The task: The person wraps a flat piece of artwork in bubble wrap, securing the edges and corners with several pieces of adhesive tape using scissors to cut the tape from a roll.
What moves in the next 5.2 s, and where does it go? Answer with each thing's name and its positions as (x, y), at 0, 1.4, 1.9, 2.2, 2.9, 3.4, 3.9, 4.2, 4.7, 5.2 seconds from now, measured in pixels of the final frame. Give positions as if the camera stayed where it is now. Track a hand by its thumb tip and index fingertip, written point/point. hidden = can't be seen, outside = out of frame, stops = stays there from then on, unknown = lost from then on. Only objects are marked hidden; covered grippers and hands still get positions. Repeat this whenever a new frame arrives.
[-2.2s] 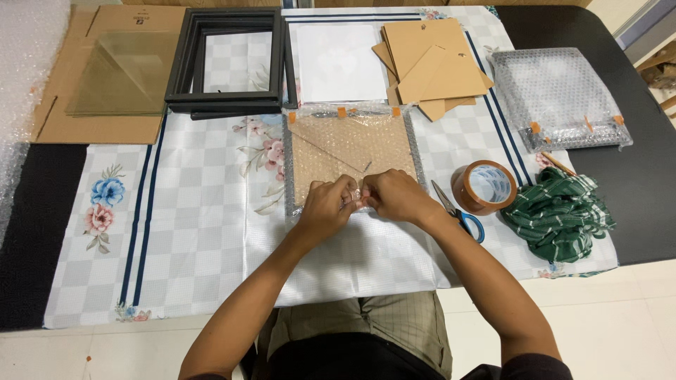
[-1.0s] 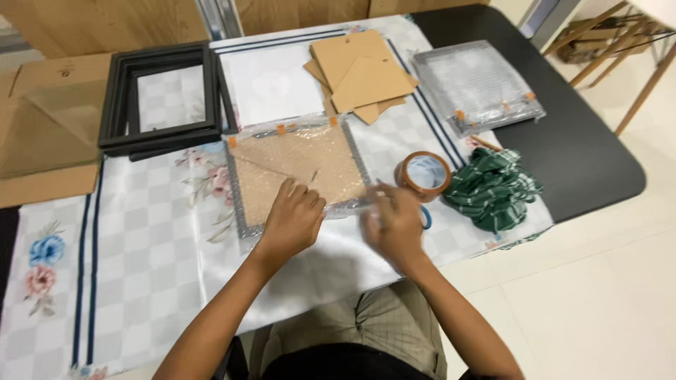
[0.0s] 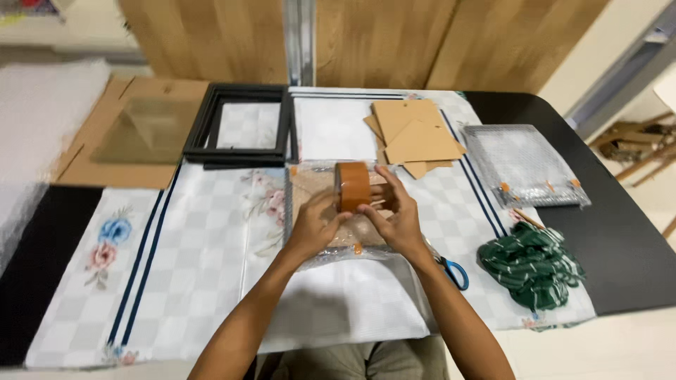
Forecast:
brown tape roll: (353, 187) (346, 196) (345, 197) (340, 202) (339, 203) (341, 202) stops
left hand: (354, 213)/(347, 200) (351, 221)/(326, 181) (353, 223)/(332, 191) (353, 229)/(337, 199) (354, 226)/(340, 194) (355, 226)/(351, 195) (351, 228)/(345, 200) stops
right hand: (360, 206)/(379, 165) (359, 210)/(365, 206) (372, 206)/(371, 201) (369, 209)/(367, 209) (367, 208)/(364, 203) (369, 211)/(369, 214) (364, 214)/(370, 214) (365, 212)/(368, 215) (363, 205)/(367, 197) (368, 208)/(363, 211)

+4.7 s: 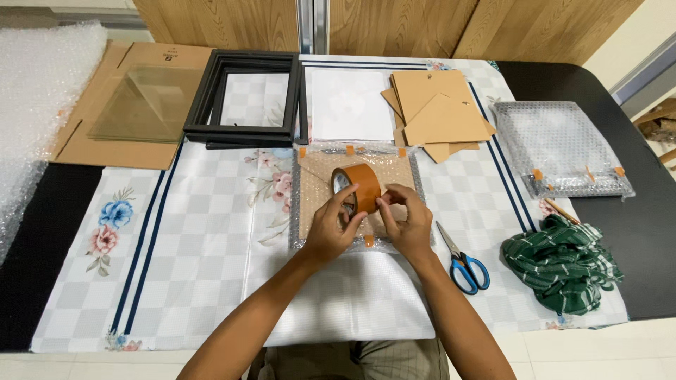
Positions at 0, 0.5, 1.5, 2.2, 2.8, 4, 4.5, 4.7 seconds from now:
brown tape roll: (356, 189) (360, 190) (361, 192) (372, 202) (374, 207) (389, 210) (391, 209) (385, 209)
blue-handled scissors: (459, 260) (459, 260) (459, 260) (459, 260) (459, 260) (459, 260) (457, 263) (467, 242)
left hand: (362, 215)/(355, 187) (367, 215)/(360, 186) (362, 212)/(353, 181) (372, 210)/(368, 184) (383, 207)/(385, 189) (403, 193)/(393, 191) (404, 187)/(394, 192) (400, 184)/(395, 188)
right hand: (380, 197)/(385, 188) (385, 199)/(379, 203) (370, 206)/(370, 207) (383, 194)/(384, 198) (383, 194)/(385, 200) (410, 189)/(417, 177) (469, 285)/(476, 278) (479, 262)/(481, 242)

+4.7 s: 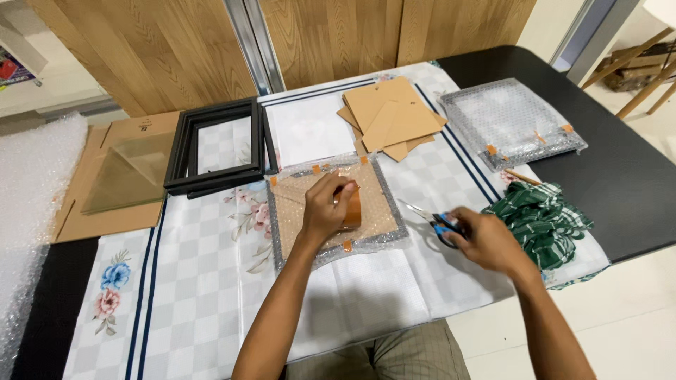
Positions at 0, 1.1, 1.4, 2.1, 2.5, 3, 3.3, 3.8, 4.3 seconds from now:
brown tape roll: (349, 208) (348, 210) (348, 209) (346, 211) (346, 211) (347, 211) (347, 211) (344, 212) (381, 203)
blue-handled scissors: (436, 222) (375, 183) (398, 190) (387, 202) (387, 201) (387, 199) (387, 199) (412, 191) (415, 205)
left hand: (355, 183)/(352, 188) (350, 188)/(350, 189) (350, 186)/(349, 190) (351, 185)/(350, 192) (349, 185)/(350, 192) (351, 185)/(351, 192) (351, 185)/(351, 193) (335, 177)/(339, 184) (330, 186)/(333, 182)
right hand: (448, 237)/(447, 218) (358, 191)/(364, 176) (401, 207)/(396, 184) (399, 213)/(386, 202) (399, 214)/(388, 206) (399, 210)/(386, 204) (401, 210)/(388, 205) (415, 207)/(408, 205) (384, 210)/(394, 194)

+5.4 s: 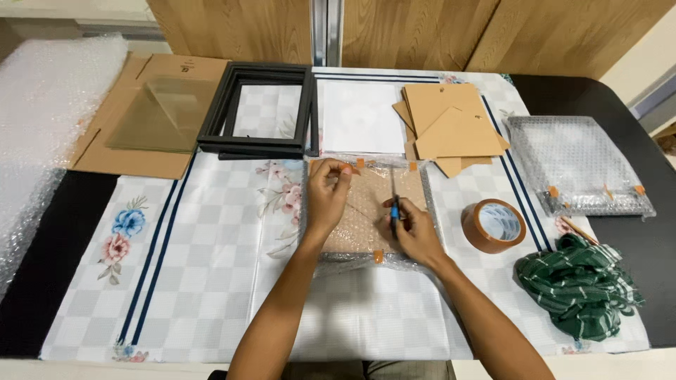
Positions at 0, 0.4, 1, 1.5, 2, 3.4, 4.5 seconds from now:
blue-handled scissors: (395, 209) (379, 217) (384, 215) (383, 214) (383, 214) (392, 213) (427, 206)
small piece of orange tape: (346, 169) (360, 170) (370, 180) (369, 180) (365, 180) (372, 184) (395, 202)
small piece of orange tape: hidden hidden (379, 182) (379, 183) (372, 174) (383, 180) (411, 190)
left hand: (347, 166)/(348, 168) (357, 173)/(356, 173) (369, 182)/(369, 182) (370, 183)/(370, 183) (369, 182)/(368, 182) (372, 185)/(375, 183) (392, 207)/(396, 200)
right hand: (391, 218)/(385, 202) (376, 231)/(372, 223) (385, 225)/(375, 225) (382, 222)/(378, 228) (381, 222)/(375, 231) (389, 224)/(388, 237) (424, 194)/(421, 187)

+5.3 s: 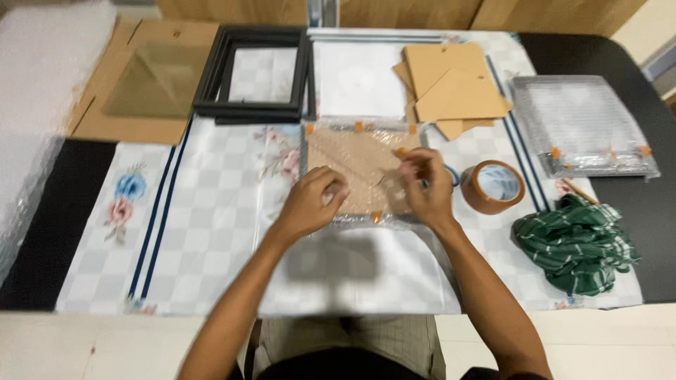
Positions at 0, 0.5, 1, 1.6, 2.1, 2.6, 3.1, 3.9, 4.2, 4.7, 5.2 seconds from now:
small piece of orange tape: (347, 200) (315, 225) (320, 217) (315, 205) (311, 224) (311, 219) (304, 220) (310, 224) (316, 221) (320, 219) (323, 217)
small piece of orange tape: (400, 152) (400, 152) (400, 152) (400, 152) (400, 152) (400, 152) (400, 152) (400, 152) (400, 152) (417, 142) (432, 133)
left hand: (347, 193)/(347, 185) (313, 235)/(310, 229) (312, 230)/(308, 230) (311, 222)/(312, 224) (308, 222)/(311, 207) (311, 220)/(309, 217) (311, 221)/(310, 216) (307, 222)/(313, 218) (317, 223)/(316, 219) (375, 194)/(374, 184) (398, 200)/(389, 185)
right hand: (402, 167)/(408, 157) (328, 235)/(322, 224) (331, 230)/(329, 211) (327, 219)/(323, 199) (318, 221)/(320, 214) (314, 225)/(319, 214) (317, 222)/(316, 222) (316, 222)/(323, 218) (358, 188)/(358, 188) (409, 153)/(404, 143) (428, 141)/(428, 136)

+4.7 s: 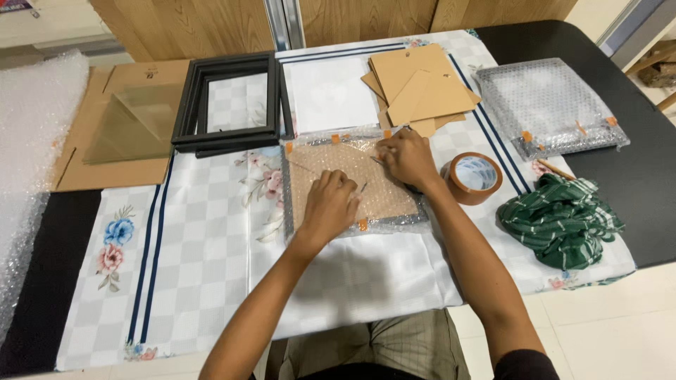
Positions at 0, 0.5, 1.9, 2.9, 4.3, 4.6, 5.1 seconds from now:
blue-handled scissors: (391, 164) (405, 173) (483, 170) stops
small piece of orange tape: (391, 146) (404, 133) (413, 218) (427, 230) (435, 215) (421, 221) (416, 222)
left hand: (356, 200)/(354, 191) (379, 203)/(369, 189) (402, 236)/(400, 221) (415, 232)/(409, 231) (409, 222)/(405, 222) stops
right hand: (385, 156)/(378, 147) (400, 142)/(399, 137) (420, 232)/(415, 212) (427, 232)/(431, 211) (438, 226)/(427, 211) (422, 229)/(418, 195) (416, 228)/(417, 191)

